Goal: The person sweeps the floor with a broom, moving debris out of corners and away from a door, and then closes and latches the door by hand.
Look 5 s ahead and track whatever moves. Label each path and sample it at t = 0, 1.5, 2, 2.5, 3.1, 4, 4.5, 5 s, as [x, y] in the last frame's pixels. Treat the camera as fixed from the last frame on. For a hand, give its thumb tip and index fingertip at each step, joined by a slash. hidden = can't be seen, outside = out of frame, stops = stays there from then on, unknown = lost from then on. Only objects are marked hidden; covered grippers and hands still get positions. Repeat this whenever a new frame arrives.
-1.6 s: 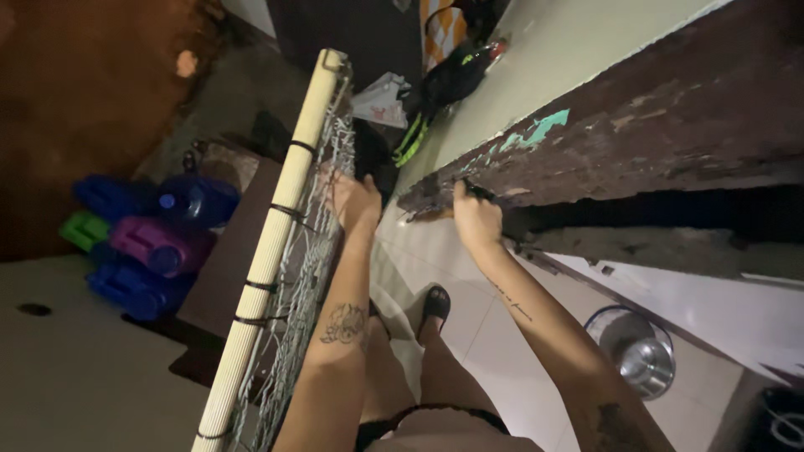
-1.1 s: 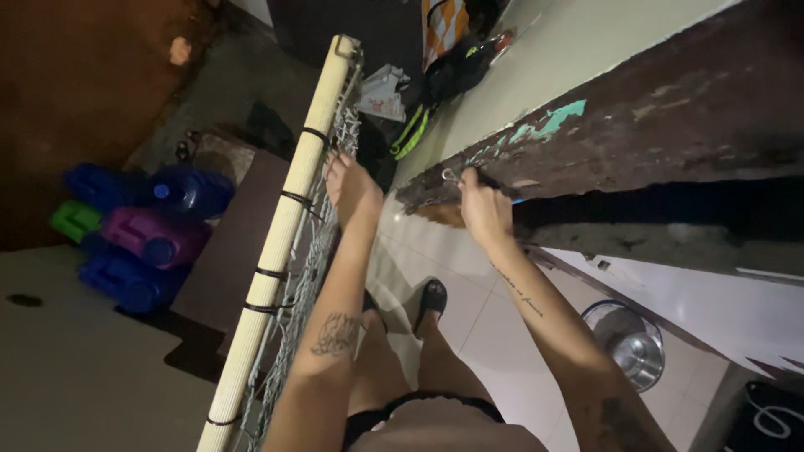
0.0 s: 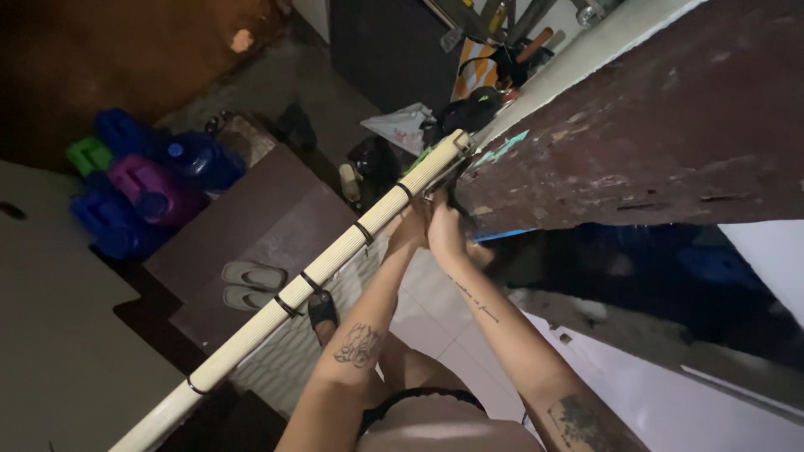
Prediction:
wire mesh gate with cream pipe frame: [308, 286] [304, 288] [338, 256] stops
straw broom with blue and wood handle: [496, 236] [496, 236] [496, 236] [496, 236] [496, 236] [501, 232] [674, 420] outside
left hand: [434, 236]/[430, 194] [421, 200]/[413, 185] [404, 254]/[400, 233] [391, 245]/[387, 233] [384, 240]/[385, 224] [482, 247]/[490, 225] [722, 418]/[722, 381] outside
right hand: [429, 201]/[434, 191] [426, 215]/[431, 186] [411, 240]/[408, 237] [399, 220]/[395, 215] [399, 202]/[389, 205] [525, 212]/[537, 207] [558, 319]/[570, 311] outside

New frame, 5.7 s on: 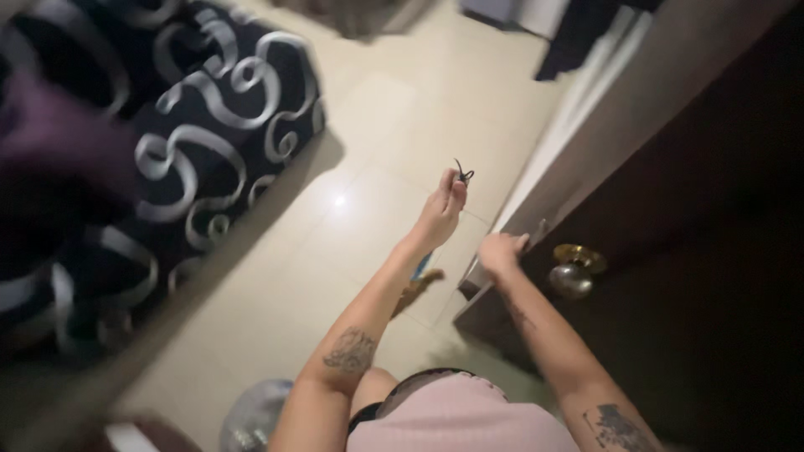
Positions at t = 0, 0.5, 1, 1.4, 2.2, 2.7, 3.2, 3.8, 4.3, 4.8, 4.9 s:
straw broom with blue and wood handle: [422, 266] [420, 261] [468, 311] [537, 350] [577, 416] hidden hidden outside stops
dark brown door with brass knob: [672, 251] [673, 417] outside outside outside outside outside outside outside outside outside
left hand: [458, 187]/[459, 190] [502, 220]/[502, 228] [574, 313]/[574, 319] [690, 394]/[678, 403] outside outside outside outside outside outside outside
right hand: [488, 256]/[494, 255] [481, 298]/[491, 306] [576, 326]/[592, 323] [729, 394]/[726, 400] outside outside outside outside unknown

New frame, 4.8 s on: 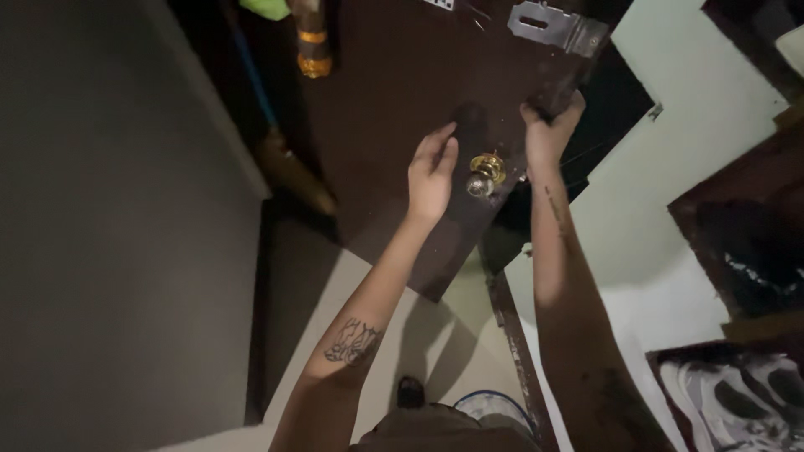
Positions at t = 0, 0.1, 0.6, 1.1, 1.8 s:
dark brown door with brass knob: [408, 113] [398, 123] [329, 208] [142, 283] [48, 318]
left hand: [452, 140]/[452, 125] [434, 158]/[435, 142] [278, 286]/[314, 258] [60, 393]/[134, 322] outside
right hand: [523, 107]/[566, 83] [511, 123]/[558, 101] [349, 257]/[382, 231] [127, 348]/[171, 296] outside

